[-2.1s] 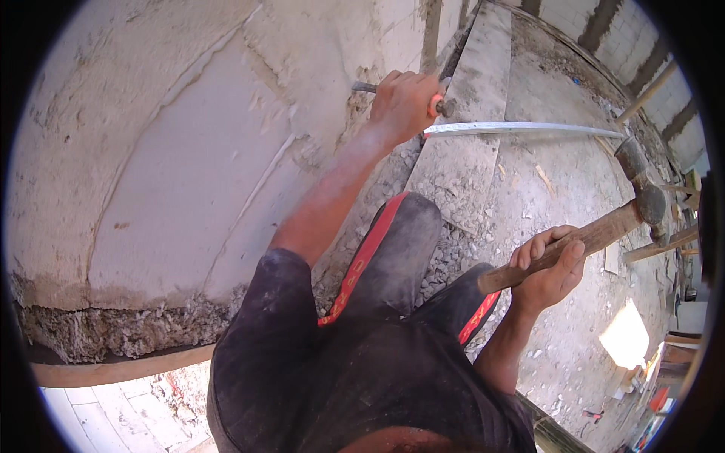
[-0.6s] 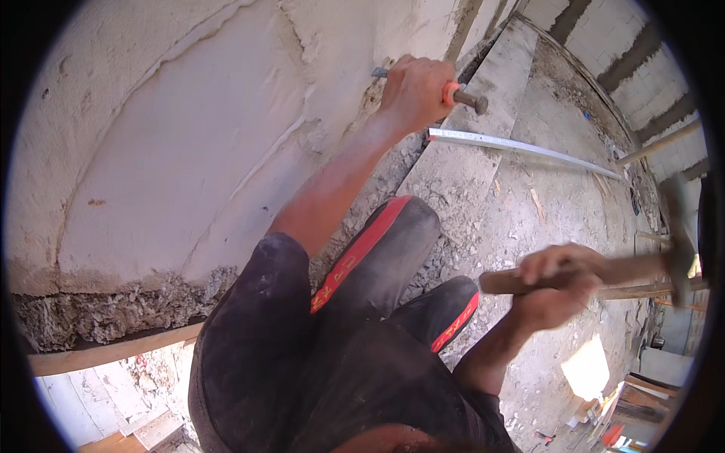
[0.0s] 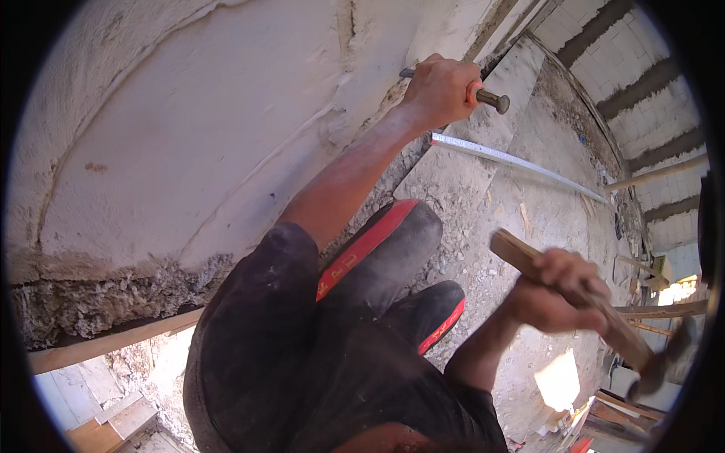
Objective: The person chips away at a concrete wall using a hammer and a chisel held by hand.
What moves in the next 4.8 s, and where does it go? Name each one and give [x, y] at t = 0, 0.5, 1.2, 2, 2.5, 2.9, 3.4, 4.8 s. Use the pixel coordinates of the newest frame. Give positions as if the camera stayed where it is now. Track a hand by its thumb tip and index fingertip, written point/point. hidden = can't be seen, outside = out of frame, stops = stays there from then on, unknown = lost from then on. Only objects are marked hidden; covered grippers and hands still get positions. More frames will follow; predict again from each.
chisel with orange grip: [457, 88] [454, 87] [453, 123] [439, 113] [439, 106] [438, 109] [435, 104] [455, 76]
ball-peen hammer with wooden handle: [600, 315] [605, 286] [517, 268] [510, 219] [568, 258] [516, 217] [503, 207] [617, 218]
left hand: [476, 92]/[469, 87] [472, 88]/[462, 88] [475, 130]/[465, 127] [456, 116]/[452, 115] [454, 108]/[452, 106] [452, 109]/[451, 107] [459, 105]/[452, 108] [476, 77]/[467, 76]
right hand: [601, 332]/[585, 282] [588, 282]/[568, 248] [509, 276]/[484, 281] [498, 234]/[475, 243] [542, 268]/[518, 260] [502, 229]/[487, 243] [489, 219]/[475, 237] [609, 204]/[576, 185]

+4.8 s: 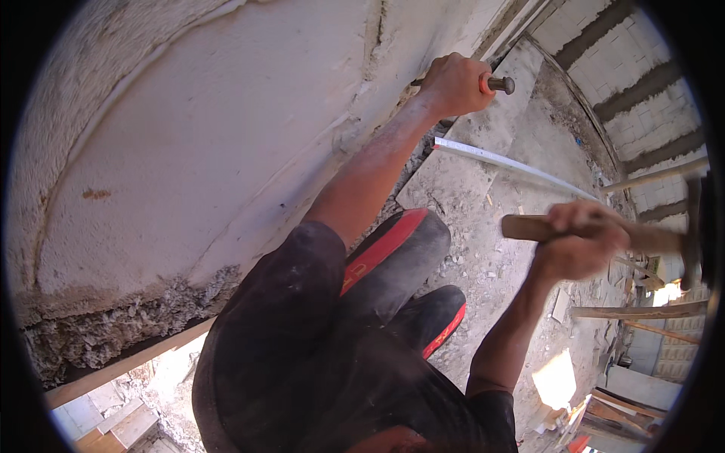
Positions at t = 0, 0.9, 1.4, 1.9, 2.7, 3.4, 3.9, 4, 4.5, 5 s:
chisel with orange grip: [469, 84] [476, 102] [464, 96] [459, 92] [467, 264] [466, 210] [377, 195] [354, 214] [340, 219] [335, 225]
ball-peen hammer with wooden handle: [623, 236] [628, 257] [621, 290] [555, 200] [466, 317] [449, 321] stops
left hand: [490, 87]/[481, 85] [499, 108]/[489, 106] [486, 99]/[478, 95] [478, 90]/[469, 89] [473, 269]/[466, 260] [482, 224]/[469, 213] [394, 201]/[386, 199] [366, 220]/[363, 218] [342, 227]/[347, 214] [329, 220]/[339, 218]
right hand: [616, 222]/[586, 202] [626, 259]/[609, 237] [595, 278]/[584, 244] [539, 212]/[522, 216] [460, 319]/[450, 326] [446, 319]/[436, 327] [449, 320]/[439, 328] stops

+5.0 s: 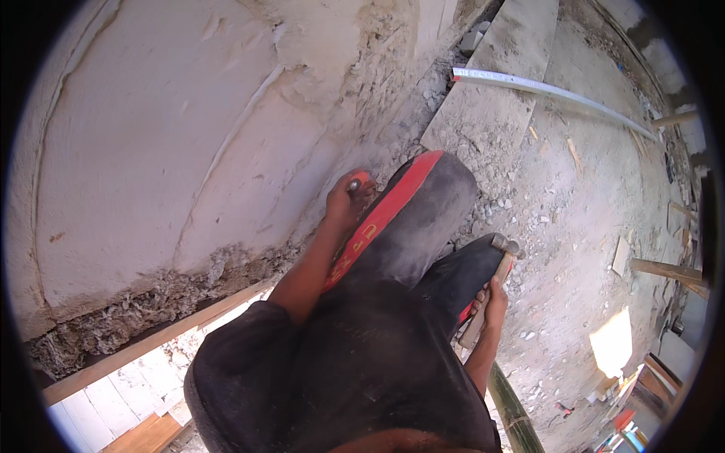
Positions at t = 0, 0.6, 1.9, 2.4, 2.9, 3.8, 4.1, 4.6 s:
chisel with orange grip: [358, 181] [361, 174] [352, 115] [346, 116] [362, 118] [407, 103] [399, 97] [406, 79]
ball-peen hammer with wooden handle: [498, 277] [499, 280] [406, 212] [399, 264] [414, 248] [499, 236] [503, 237] [512, 234]
left hand: [351, 177]/[363, 173] [360, 158]/[370, 170] [343, 96]/[364, 111] [335, 95]/[360, 111] [354, 95]/[369, 110] [399, 85]/[416, 100] [394, 82]/[411, 96] [399, 58]/[417, 76]
right hand: [497, 276]/[486, 287] [493, 279]/[487, 288] [426, 232]/[441, 212] [415, 264]/[433, 249] [422, 257]/[440, 243] [480, 250]/[477, 254] [483, 250]/[480, 254] [490, 249]/[486, 249]

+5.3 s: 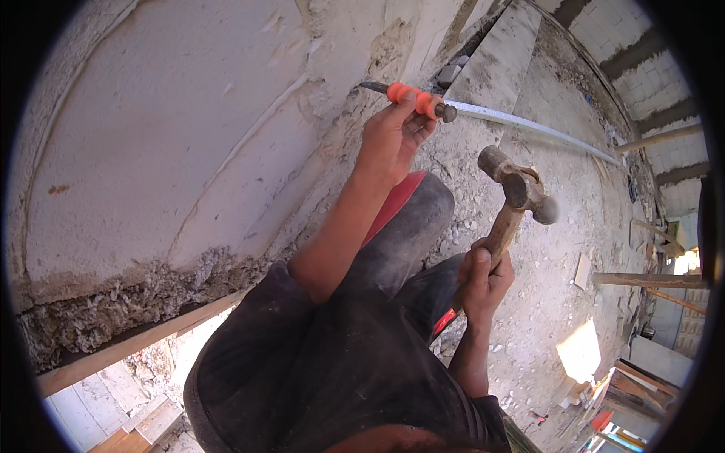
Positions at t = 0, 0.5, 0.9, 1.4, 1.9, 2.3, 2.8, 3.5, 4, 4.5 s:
chisel with orange grip: [411, 99] [410, 97] [416, 91] [417, 96] [413, 81] [416, 87] [404, 96] [398, 84] [385, 71] [420, 128]
ball-peen hammer with wooden handle: [501, 234] [511, 228] [544, 220] [514, 168] [560, 157] [539, 168] [551, 197] [588, 191] [465, 140] [551, 199]
left hand: [408, 92]/[421, 96] [411, 93]/[426, 96] [417, 84]/[432, 88] [420, 86]/[430, 88] [416, 76]/[426, 78] [420, 82]/[429, 84] [403, 92]/[419, 92] [392, 78]/[409, 76] [374, 72]/[393, 67] [432, 140]/[440, 135]
right hand: [483, 248]/[475, 251] [496, 242]/[483, 243] [537, 235]/[521, 223] [519, 177]/[498, 187] [555, 162]/[530, 173] [536, 173]/[517, 188] [549, 206]/[521, 212] [539, 180]/[518, 176] [470, 159]/[470, 171] [545, 210]/[519, 212]

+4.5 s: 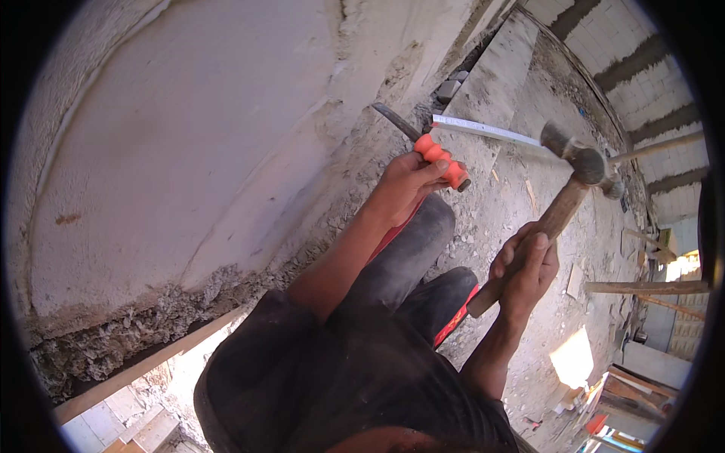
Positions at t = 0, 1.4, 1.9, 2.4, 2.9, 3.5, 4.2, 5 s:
chisel with orange grip: [429, 149] [430, 113] [430, 107] [424, 111] [388, 120] [404, 171] [422, 164] [409, 164]
ball-peen hammer with wooden handle: [552, 223] [581, 333] [514, 222] [532, 218] [505, 237] [544, 269] [566, 294] [506, 265]
left hand: [441, 162]/[448, 157] [419, 103]/[450, 110] [416, 99]/[450, 103] [413, 95]/[448, 100] [386, 113]/[405, 112] [412, 176]/[427, 178] [423, 161]/[428, 166] [406, 156]/[424, 159]
right hand: [546, 234]/[521, 234] [563, 332]/[554, 289] [520, 252]/[507, 245] [525, 242]/[508, 247] [494, 257]/[484, 252] [529, 289]/[500, 286] [550, 315]/[521, 283] [482, 272]/[479, 272]

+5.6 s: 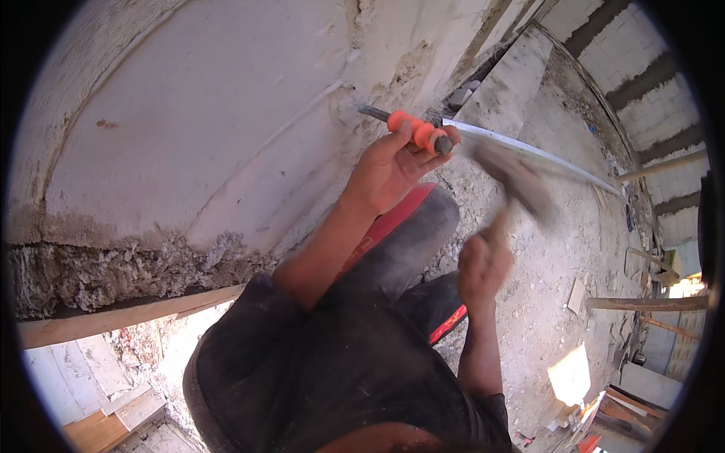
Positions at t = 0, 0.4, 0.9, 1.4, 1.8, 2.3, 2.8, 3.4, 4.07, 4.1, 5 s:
chisel with orange grip: [411, 128] [416, 148] [441, 118] [429, 111] [430, 103] [425, 99] [432, 98] [416, 106] [487, 89] [486, 88] [501, 56]
ball-peen hammer with wooden handle: [498, 230] [549, 254] [549, 271] [521, 239] [500, 222] [553, 270] [562, 333] [477, 226] [526, 253] [527, 254] [613, 227]
left hand: [392, 121]/[420, 128] [415, 145]/[428, 157] [438, 109]/[456, 127] [421, 96]/[451, 110] [421, 86]/[455, 98] [416, 83]/[452, 96] [419, 83]/[457, 99] [412, 95]/[434, 110] [492, 84]/[503, 97] [491, 82]/[503, 97] [491, 41]/[512, 57]
right hand: [493, 257]/[486, 249] [529, 267]/[505, 256] [535, 287]/[511, 272] [509, 252]/[490, 250] [491, 236]/[474, 244] [525, 281]/[510, 257] [527, 286]/[513, 261] [468, 237]/[461, 245] [514, 262]/[496, 266] [515, 263]/[496, 266] [590, 209]/[568, 191]

